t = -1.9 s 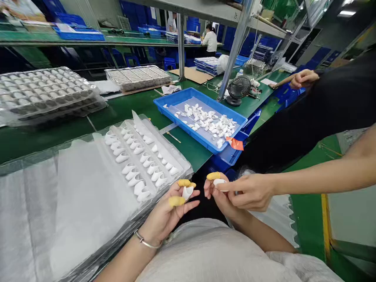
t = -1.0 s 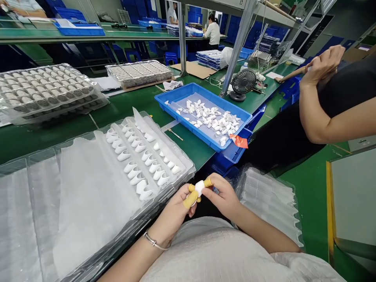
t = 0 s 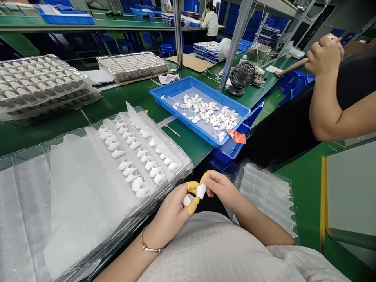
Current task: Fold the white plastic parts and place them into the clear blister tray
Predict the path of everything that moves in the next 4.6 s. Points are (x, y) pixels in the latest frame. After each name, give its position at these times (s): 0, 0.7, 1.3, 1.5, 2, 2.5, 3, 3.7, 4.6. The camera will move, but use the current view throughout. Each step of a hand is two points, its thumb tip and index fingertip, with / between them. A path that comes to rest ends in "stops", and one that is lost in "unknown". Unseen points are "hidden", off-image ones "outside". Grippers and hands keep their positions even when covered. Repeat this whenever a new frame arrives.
left hand: (197, 197)/(200, 188) (195, 199)/(199, 192) (197, 196)/(197, 187) (198, 199)/(198, 192) (197, 198)/(199, 194) (195, 199)/(196, 193) (196, 199)/(197, 194) (197, 193)/(193, 187) (197, 193)/(191, 188)
right hand: (203, 178)/(205, 187) (200, 181)/(203, 190) (201, 191)/(201, 192) (193, 201)/(206, 194) (203, 175)/(206, 187) (199, 197)/(202, 196) (202, 196)/(205, 196) (198, 192)/(200, 185) (198, 192)/(199, 185)

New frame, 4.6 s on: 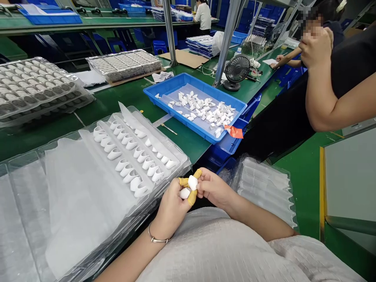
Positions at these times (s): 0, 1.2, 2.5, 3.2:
right hand: (195, 188)/(196, 181) (189, 192)/(198, 187) (204, 166)/(205, 171) (192, 187)/(200, 188)

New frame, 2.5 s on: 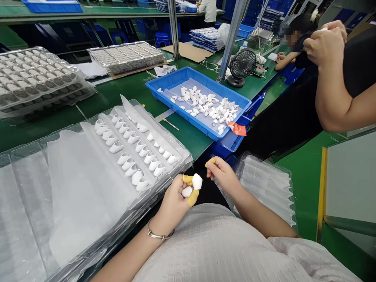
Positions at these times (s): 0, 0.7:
right hand: (206, 162)/(207, 168) (194, 183)/(202, 184)

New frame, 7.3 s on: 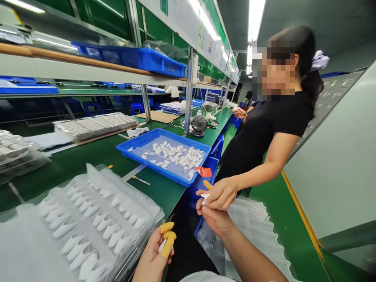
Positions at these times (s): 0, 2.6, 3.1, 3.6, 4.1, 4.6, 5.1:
white plastic shell part: (162, 247) (163, 255) (158, 258) (143, 278) outside outside outside
white plastic shell part: (206, 198) (174, 240) (172, 235) (159, 250) (77, 207) (173, 181) (135, 215)
white plastic shell part: hidden hidden hidden hidden hidden (172, 199) (145, 228)
left hand: (175, 235)/(171, 225) (177, 252)/(178, 235) (168, 250)/(173, 234) (145, 272)/(150, 268) outside (122, 276)/(132, 258) outside
right hand: (201, 209)/(199, 193) (172, 232)/(180, 239) (190, 204)/(191, 195) (151, 244)/(160, 246) (75, 210)/(88, 208) (179, 188)/(178, 188) (131, 218)/(138, 220)

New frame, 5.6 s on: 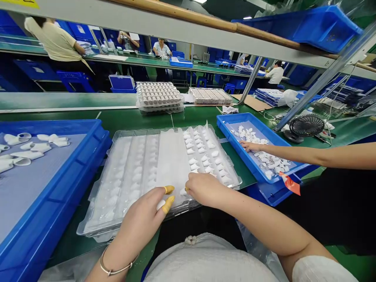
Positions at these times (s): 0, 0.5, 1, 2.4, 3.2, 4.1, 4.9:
white plastic shell part: (160, 204) (199, 209) (236, 213) hidden (226, 216) (212, 208) (214, 206)
white plastic shell part: (213, 178) (190, 184) stops
white plastic shell part: (238, 189) (227, 191) (243, 207) (238, 206) (239, 208) (226, 180) (189, 189)
left hand: (170, 198)/(171, 194) (218, 210)/(220, 211) (245, 201)/(242, 214) (243, 211)/(241, 213) (235, 215)/(236, 211) (226, 207)/(226, 204) (224, 211)/(222, 201)
right hand: (191, 192)/(192, 194) (223, 194)/(218, 179) (247, 207)/(245, 205) (246, 201)/(243, 209) (234, 209)/(245, 214) (230, 182)/(230, 187) (214, 185)/(218, 192)

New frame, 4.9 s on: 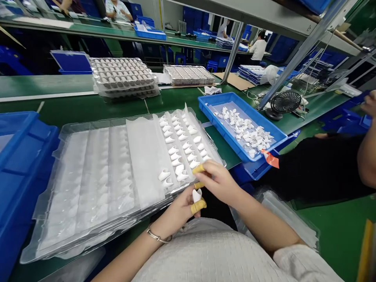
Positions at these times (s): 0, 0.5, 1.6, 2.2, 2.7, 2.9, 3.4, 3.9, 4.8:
white plastic shell part: (197, 196) (216, 190) (218, 192) (220, 198) (219, 193) (221, 195) (222, 201) (220, 199) (196, 176)
left hand: (208, 200)/(207, 188) (217, 198)/(217, 191) (221, 202)/(218, 194) (216, 205)/(216, 201) (224, 200)/(221, 193) (221, 204)/(219, 197) (220, 207)/(214, 208) (219, 207)/(220, 201) (178, 198)/(179, 188)
right hand: (195, 175)/(199, 181) (216, 193)/(221, 195) (223, 195)/(224, 195) (228, 180)/(227, 192) (227, 194)/(223, 197) (221, 202)/(225, 200) (226, 188)/(225, 198) (224, 186)/(223, 197) (202, 173)/(201, 180)

